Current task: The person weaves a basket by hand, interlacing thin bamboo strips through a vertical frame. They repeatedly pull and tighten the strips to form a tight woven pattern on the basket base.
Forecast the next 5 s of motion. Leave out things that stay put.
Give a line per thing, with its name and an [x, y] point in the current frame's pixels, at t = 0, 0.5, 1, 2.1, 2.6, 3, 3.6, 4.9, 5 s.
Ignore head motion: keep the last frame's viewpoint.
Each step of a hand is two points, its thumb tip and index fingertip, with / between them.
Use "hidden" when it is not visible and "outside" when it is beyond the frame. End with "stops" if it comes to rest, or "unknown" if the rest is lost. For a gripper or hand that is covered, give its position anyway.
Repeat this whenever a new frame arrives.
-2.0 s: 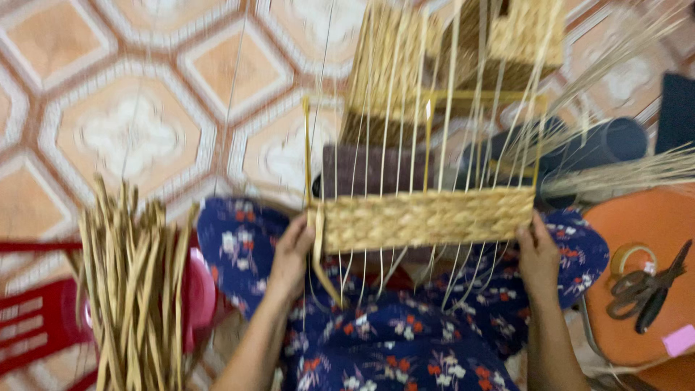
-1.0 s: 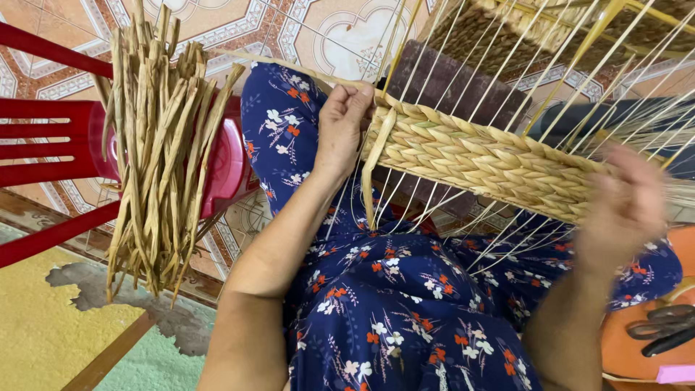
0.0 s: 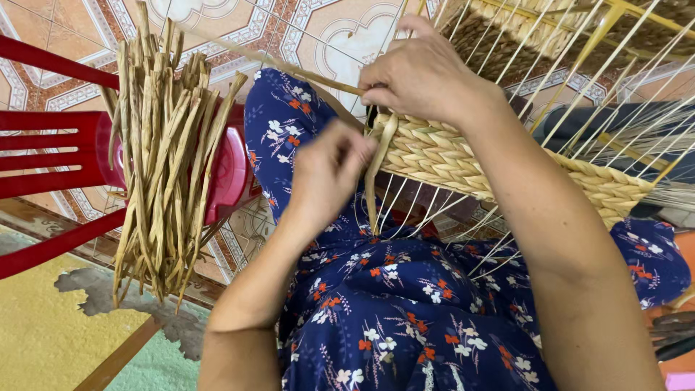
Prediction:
woven basket on wire frame: [505, 168] [504, 166] [501, 165] [493, 164] [500, 172] [460, 151] [449, 158] stops
left hand: [374, 143]/[359, 146] [365, 146]/[354, 136] [366, 222]/[363, 212] [363, 130]/[356, 103] [381, 126]/[364, 104] [332, 106]/[327, 101] [326, 102]/[321, 99] [323, 143]/[317, 131] [321, 142]/[315, 130]
right hand: [367, 105]/[367, 98] [355, 95]/[358, 87] [352, 84]/[361, 81] [355, 71]/[358, 72] [343, 74]/[332, 63] [300, 67]/[298, 64] [565, 122]/[571, 106] [681, 179]/[691, 164] [674, 174]/[685, 165]

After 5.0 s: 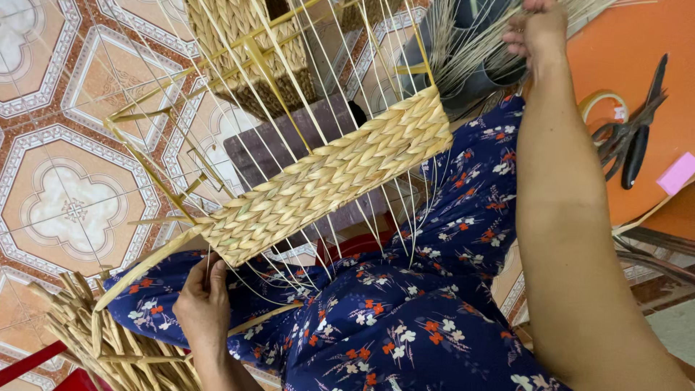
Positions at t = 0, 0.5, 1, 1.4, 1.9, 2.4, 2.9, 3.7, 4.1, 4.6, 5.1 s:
thin pale bamboo strip: hidden [535, 13] outside outside [417, 42] [346, 128] [331, 266] [341, 248] [325, 157] [304, 207] [247, 205]
left hand: [219, 263]/[212, 256] [207, 267]/[196, 260] [194, 272]/[189, 265] [191, 275]/[186, 268] [262, 227]/[253, 207] [264, 203]/[269, 177] [250, 218]/[267, 187] [307, 186]/[329, 168] [311, 187]/[331, 176] [202, 195]/[230, 184] [171, 250]/[164, 214]
right hand: [523, 13]/outside outside/[523, 6] outside outside [576, 1]/outside [357, 197]/[342, 191] [343, 195]/[320, 188] [334, 190]/[330, 191] [330, 198]/[327, 191] [329, 197]/[325, 195] [305, 115]/[301, 120]

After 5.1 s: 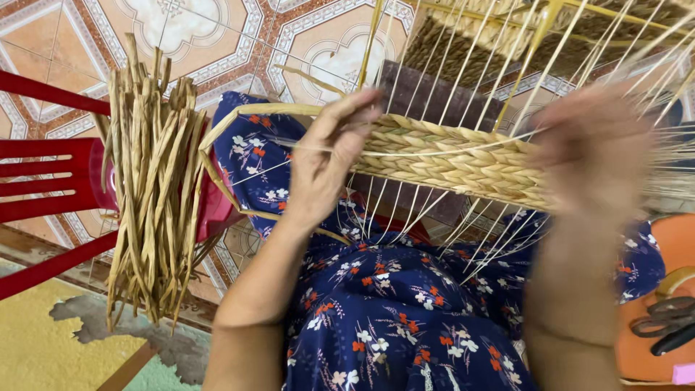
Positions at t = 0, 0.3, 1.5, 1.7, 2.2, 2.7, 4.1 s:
thin pale bamboo strip: [434, 152] hidden hidden hidden [371, 31] stops
left hand: [355, 136]/[364, 98] [341, 164]/[338, 140] [349, 143]/[331, 127] [353, 137]/[333, 120] [355, 121]/[349, 115] [354, 123]/[348, 121] [364, 105]/[369, 98]
right hand: [548, 124]/[541, 125] [538, 62]/[533, 56] [348, 92]/[347, 92] [355, 98]/[347, 95] [356, 84]/[357, 84] [347, 98]/[341, 97] [378, 60]/[372, 57]

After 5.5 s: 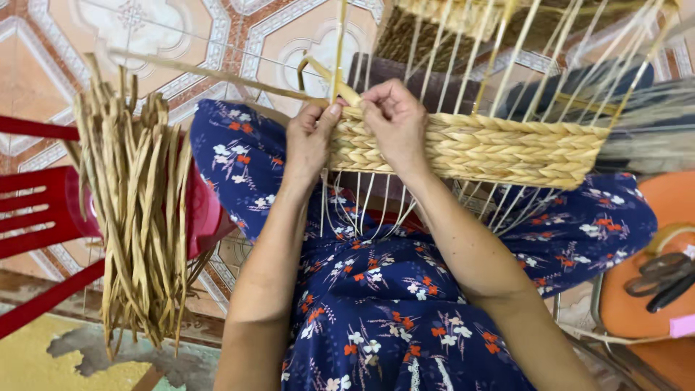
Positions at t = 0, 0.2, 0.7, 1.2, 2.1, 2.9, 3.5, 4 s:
woven basket on wire frame: [462, 147] [465, 153] [466, 149] [465, 150] [445, 152] [447, 162] [444, 172] [448, 169]
left hand: [338, 108]/[344, 111] [340, 108]/[343, 111] [333, 110]/[340, 110] [335, 102]/[340, 104] [318, 99]/[325, 103] [325, 118]/[332, 112] [323, 131]/[338, 120] [329, 108]/[326, 105]
right hand: [365, 101]/[365, 97] [362, 115]/[360, 100] [407, 168]/[392, 148] [608, 155]/[616, 137] [554, 183]/[553, 166] [458, 161]/[477, 125] [377, 236]/[375, 221] [357, 113]/[350, 94]

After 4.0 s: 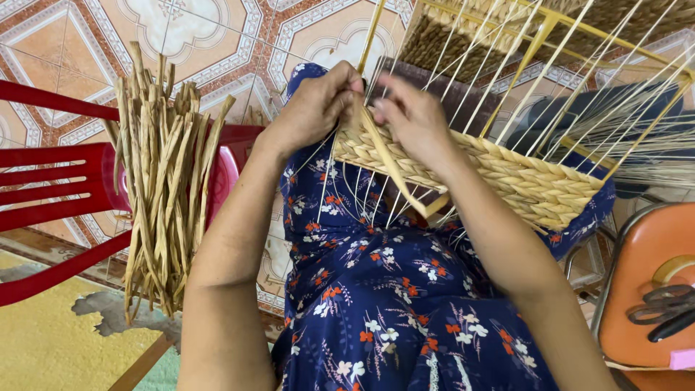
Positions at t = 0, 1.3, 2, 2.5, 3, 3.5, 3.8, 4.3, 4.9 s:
woven basket on wire frame: [469, 168] [452, 152] [453, 155] [440, 158] [444, 156] [446, 159] [455, 156] [459, 158] [460, 161]
dried water hyacinth stalk: hidden hidden hidden hidden [187, 150] [341, 178] [532, 228] [460, 149] [473, 157]
left hand: [356, 94]/[353, 91] [116, 139]/[86, 128] [145, 135]/[120, 126] [223, 138]/[199, 129] [209, 124]/[197, 127] [371, 175]/[369, 159] [340, 105]/[340, 96] [352, 99]/[344, 92] [348, 112]/[342, 105]
right hand: [382, 103]/[377, 83] [412, 127]/[415, 123] [411, 132]/[411, 124] [383, 195]/[359, 188] [390, 176]/[378, 168] [422, 150]/[414, 134] [660, 155]/[657, 150] [485, 161]/[491, 152] [365, 107]/[367, 94]

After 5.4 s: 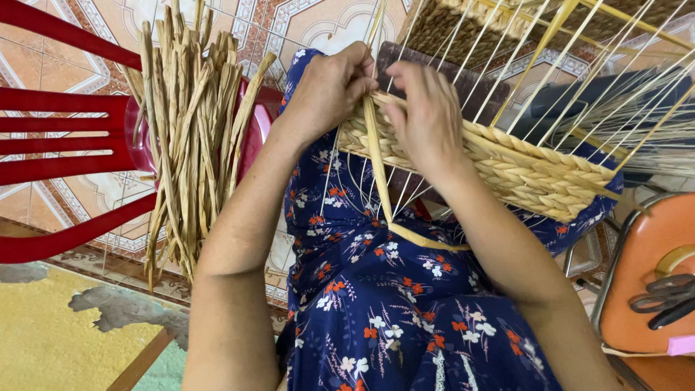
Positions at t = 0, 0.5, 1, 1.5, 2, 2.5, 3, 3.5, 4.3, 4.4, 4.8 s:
thin pale bamboo strip: hidden hidden hidden [423, 55] hidden hidden hidden [481, 101] hidden hidden hidden
dried water hyacinth stalk: [494, 147] [490, 143] [481, 165] [449, 184] [449, 182] [464, 130] [491, 54] [533, 116] [475, 106] [476, 104] [455, 123]
left hand: [375, 80]/[366, 71] [388, 91]/[386, 90] [381, 78]/[381, 77] [392, 86]/[391, 83] [373, 52]/[376, 43] [400, 84]/[408, 86] [408, 91]/[399, 83] [409, 79]/[411, 79] [411, 78]/[411, 67] [416, 80]/[411, 71] [430, 93]/[419, 89]
right hand: [383, 108]/[388, 86] [467, 88]/[461, 78] [416, 51]/[415, 53] [475, 96]/[479, 75] [467, 128]/[486, 125] [439, 132]/[438, 125] [435, 93]/[428, 78] [435, 92]/[428, 89] [446, 135]/[461, 126] [433, 152]/[444, 139] [462, 107]/[469, 94]

